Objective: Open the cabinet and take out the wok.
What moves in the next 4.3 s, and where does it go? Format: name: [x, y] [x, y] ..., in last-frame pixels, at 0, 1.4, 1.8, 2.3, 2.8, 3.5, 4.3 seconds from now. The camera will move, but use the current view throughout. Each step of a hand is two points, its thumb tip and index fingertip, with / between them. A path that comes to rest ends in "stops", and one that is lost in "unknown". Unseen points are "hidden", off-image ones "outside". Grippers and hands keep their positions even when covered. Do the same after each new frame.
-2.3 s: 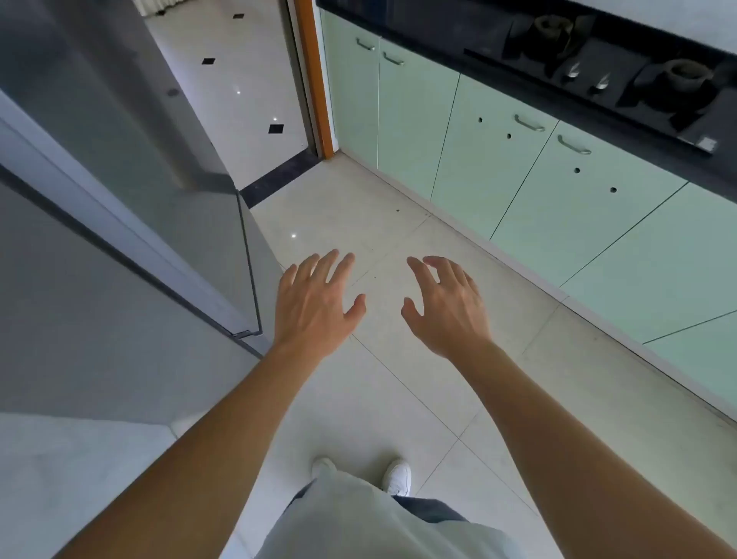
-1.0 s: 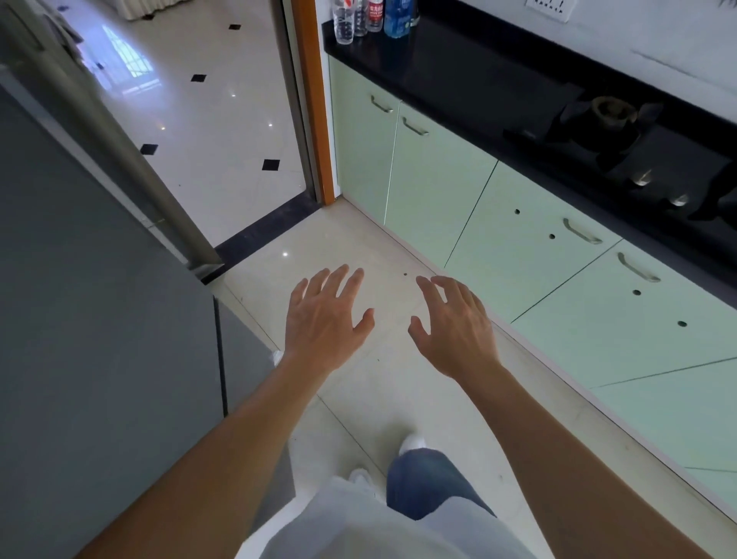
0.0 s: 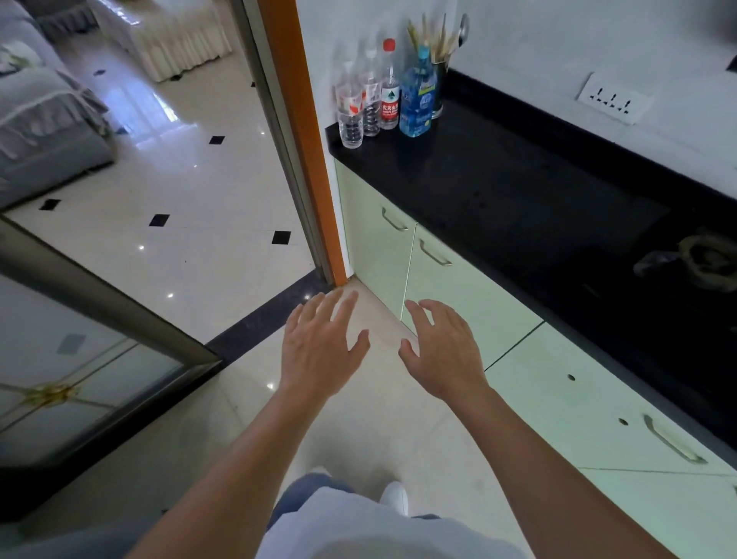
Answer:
pale green cabinet door: [375, 244] [375, 244] [375, 244] [380, 248] [368, 245] [336, 239] [332, 229]
pale green cabinet door: [464, 297] [464, 297] [464, 297] [465, 301] [457, 301] [444, 333] [445, 335]
left hand: [365, 331]/[350, 293] [380, 213]/[388, 199] [388, 231]/[397, 217] [388, 244]/[396, 229] [361, 260]/[371, 241] [313, 254]/[313, 237] [329, 277]/[339, 246]
right hand: [406, 344]/[415, 311] [410, 232]/[428, 223] [400, 254]/[417, 244] [405, 256]/[423, 247] [396, 269]/[409, 265] [378, 343]/[389, 351] [378, 334]/[410, 330]

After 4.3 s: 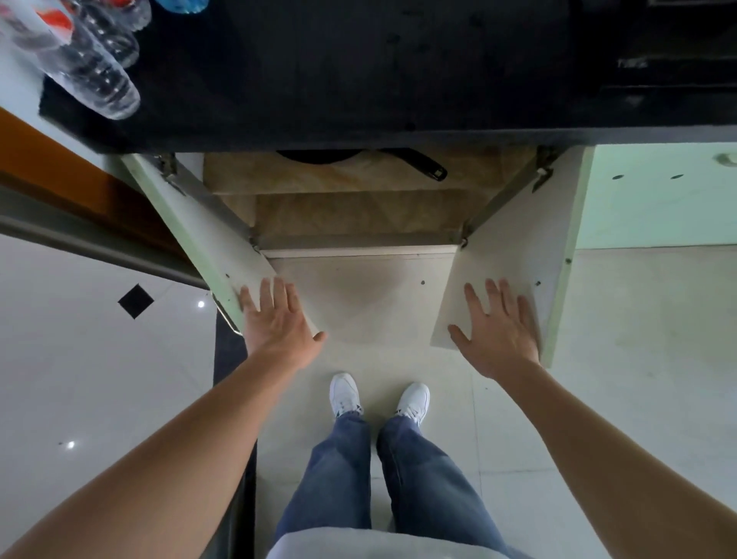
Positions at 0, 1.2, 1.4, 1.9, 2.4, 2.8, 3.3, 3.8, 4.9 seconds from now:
pale green cabinet door: [210, 248] [209, 273] stops
pale green cabinet door: [524, 256] [537, 282] stops
dark wok with black handle: [320, 156] [320, 156] [320, 156] [320, 156] [336, 153] [350, 164] [354, 165] [358, 172] [383, 275]
left hand: [325, 327]/[286, 276] [302, 291]/[282, 258] [358, 252]/[343, 222] [406, 212]/[394, 181] [398, 190]/[395, 193] [400, 208]/[402, 210] [394, 218]/[393, 218] [392, 226]/[395, 225] [425, 419]/[425, 410]
right hand: [453, 326]/[474, 286] [455, 274]/[477, 246] [438, 233]/[456, 209] [422, 175]/[434, 165] [396, 206]/[408, 209] [403, 250]/[410, 256] [377, 242]/[377, 244] [380, 240]/[381, 258] [403, 447]/[401, 484]

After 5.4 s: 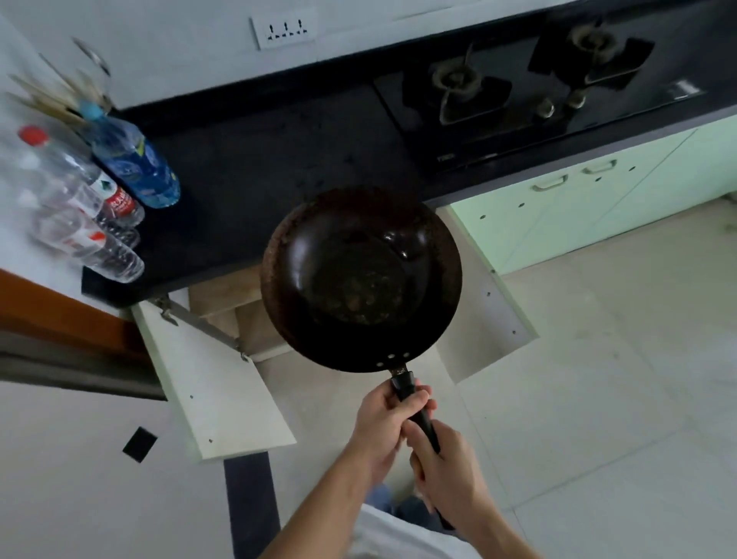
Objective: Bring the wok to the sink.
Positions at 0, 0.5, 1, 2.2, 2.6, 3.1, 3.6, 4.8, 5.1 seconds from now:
dark wok with black handle: [362, 280] [427, 178] [613, 199] outside outside outside outside outside outside
left hand: [424, 401]/[423, 390] [453, 313]/[453, 308] [552, 333]/[558, 330] outside outside outside outside outside outside
right hand: [404, 426]/[411, 456] [427, 332]/[421, 365] [517, 333]/[496, 357] outside outside outside outside outside outside

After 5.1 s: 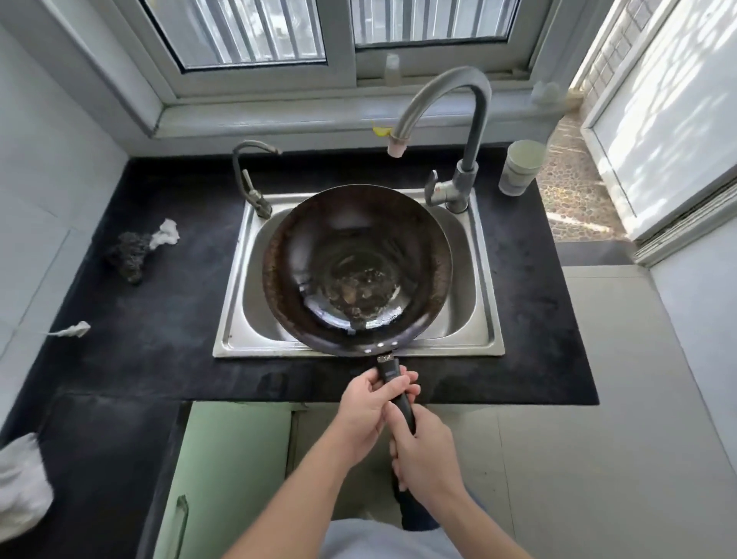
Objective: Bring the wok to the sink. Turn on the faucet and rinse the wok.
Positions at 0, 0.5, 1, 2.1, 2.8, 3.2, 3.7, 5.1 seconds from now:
dark wok with black handle: [357, 270] [347, 256] [356, 257] [358, 256] [369, 253] [370, 253] [370, 254] [359, 257]
left hand: [406, 384]/[407, 375] [388, 351]/[393, 346] [383, 356]/[393, 363] stops
right hand: [390, 409]/[387, 434] [379, 370]/[370, 391] [371, 375]/[363, 398] [408, 366]/[409, 383] [429, 183]/[436, 168] [429, 176]/[423, 175] [427, 182]/[422, 173] [418, 341]/[416, 330]

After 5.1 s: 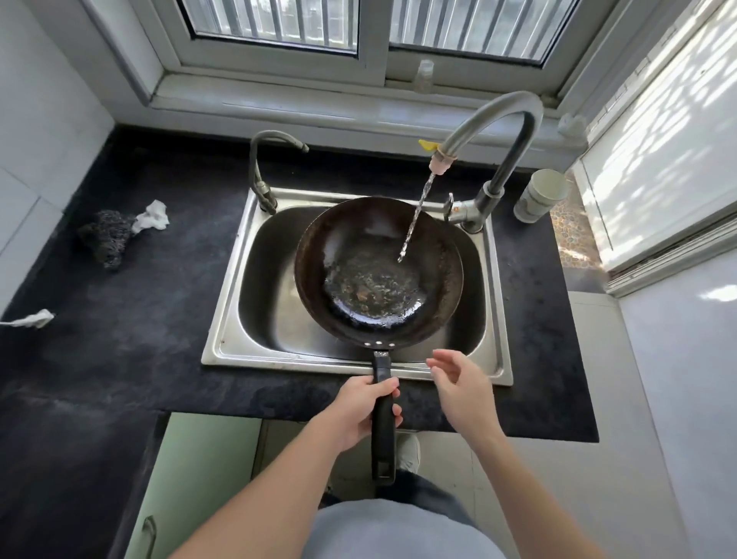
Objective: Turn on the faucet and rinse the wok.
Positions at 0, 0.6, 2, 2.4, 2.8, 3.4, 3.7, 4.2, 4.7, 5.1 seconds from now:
dark wok with black handle: [379, 273] [378, 274] [375, 285] [353, 262] [358, 278] [342, 268] [347, 282] [363, 252] [362, 281] [371, 264]
left hand: [400, 385]/[400, 390] [400, 387]/[405, 395] [410, 402]/[408, 397] [401, 378]/[403, 376] [391, 395]/[390, 394] [389, 376]/[390, 375] [391, 394]/[391, 391] [407, 359]/[408, 362] [401, 388]/[401, 389] [407, 371]/[408, 375]
right hand: [435, 370]/[432, 357] [368, 422]/[364, 426] [382, 424]/[383, 438] [374, 406]/[377, 419] [362, 420]/[361, 439] [365, 400]/[368, 417] [366, 419]/[368, 434] [384, 383]/[388, 397] [377, 414]/[376, 427] [387, 398]/[388, 414]

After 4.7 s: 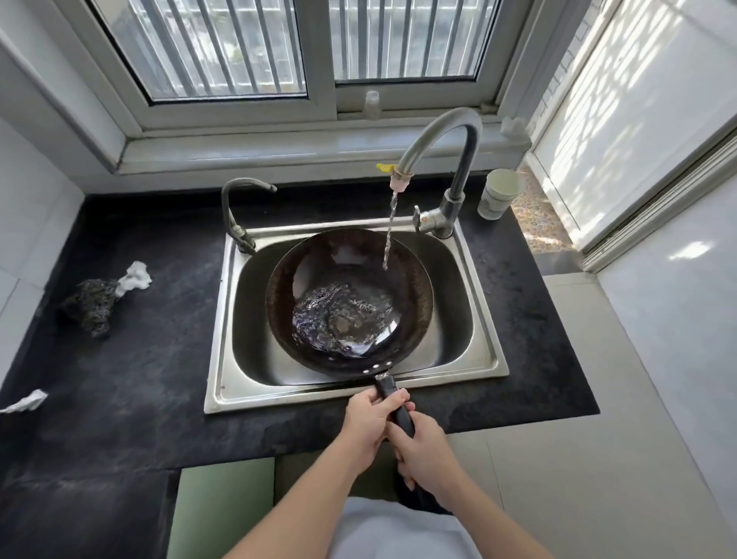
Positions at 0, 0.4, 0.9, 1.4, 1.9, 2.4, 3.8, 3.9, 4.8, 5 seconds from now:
dark wok with black handle: [349, 302] [354, 284] [359, 301] [333, 301] [314, 302] [327, 301] [375, 294] [382, 299] [357, 307] [369, 305]
left hand: [404, 397]/[405, 398] [407, 380]/[409, 384] [416, 396]/[416, 398] [394, 395]/[394, 393] [380, 397]/[378, 398] [387, 394]/[385, 396] [439, 388]/[443, 389] [444, 393]/[448, 394] [417, 394]/[418, 398] [431, 388]/[433, 394]
right hand: [386, 427]/[388, 440] [392, 410]/[396, 424] [399, 425]/[400, 437] [378, 426]/[379, 438] [364, 430]/[367, 444] [371, 427]/[374, 442] [423, 413]/[426, 420] [430, 419]/[432, 425] [399, 425]/[403, 440] [413, 417]/[419, 432]

